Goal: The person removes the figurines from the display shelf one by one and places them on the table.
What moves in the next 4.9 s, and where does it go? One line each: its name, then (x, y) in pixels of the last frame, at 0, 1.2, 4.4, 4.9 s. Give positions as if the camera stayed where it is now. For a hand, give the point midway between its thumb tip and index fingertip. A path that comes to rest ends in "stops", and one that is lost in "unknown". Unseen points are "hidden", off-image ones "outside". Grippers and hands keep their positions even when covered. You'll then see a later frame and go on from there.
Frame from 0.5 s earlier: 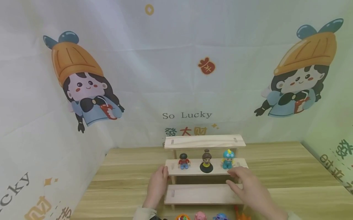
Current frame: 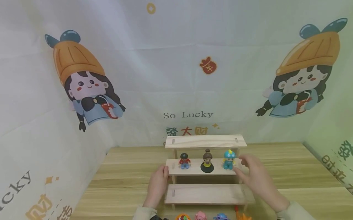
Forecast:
right hand: (227, 159) (219, 152) unknown

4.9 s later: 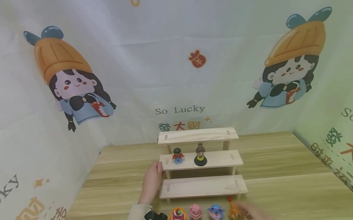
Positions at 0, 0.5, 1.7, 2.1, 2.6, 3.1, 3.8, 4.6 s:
yellow-dress girl figurine on black base: (200, 155) (200, 155) (200, 155) (200, 155) (201, 155) (203, 158) (202, 174) (204, 202)
right hand: (226, 204) (223, 183) (196, 147) (192, 146) (193, 146) (195, 147) (194, 161) (195, 188)

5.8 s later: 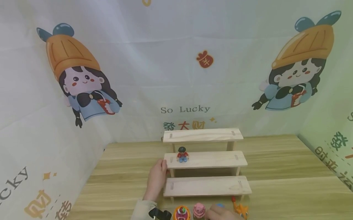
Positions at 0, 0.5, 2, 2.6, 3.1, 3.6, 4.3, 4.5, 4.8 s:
figurine with red top and blue trousers: (183, 155) (183, 155) (183, 155) (183, 155) (182, 155) (182, 156) (186, 169) (185, 179) (184, 193)
right hand: (196, 218) outside (191, 176) (185, 154) (175, 146) (174, 148) (178, 161) (178, 170) (177, 185)

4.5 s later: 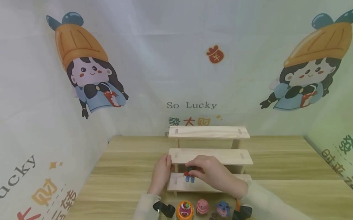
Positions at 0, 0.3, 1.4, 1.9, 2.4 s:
figurine with red top and blue trousers: (190, 174) (189, 188) hidden hidden hidden
right hand: (183, 165) (182, 180) unknown

